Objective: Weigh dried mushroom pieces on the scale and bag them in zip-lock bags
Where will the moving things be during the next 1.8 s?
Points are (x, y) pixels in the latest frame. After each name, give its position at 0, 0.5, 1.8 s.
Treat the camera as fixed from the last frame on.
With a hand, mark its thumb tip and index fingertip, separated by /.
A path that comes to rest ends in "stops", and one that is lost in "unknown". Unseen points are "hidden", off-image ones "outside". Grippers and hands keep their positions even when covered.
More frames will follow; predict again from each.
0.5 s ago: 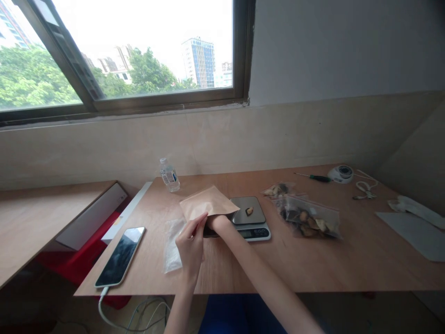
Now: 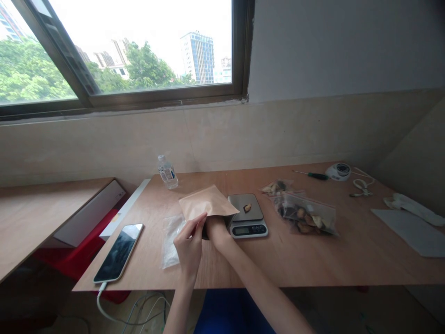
dried mushroom piece: hidden (240, 226) (249, 213)
right hand: (198, 212)/(191, 207) (238, 231)/(239, 226) (201, 213)/(193, 209)

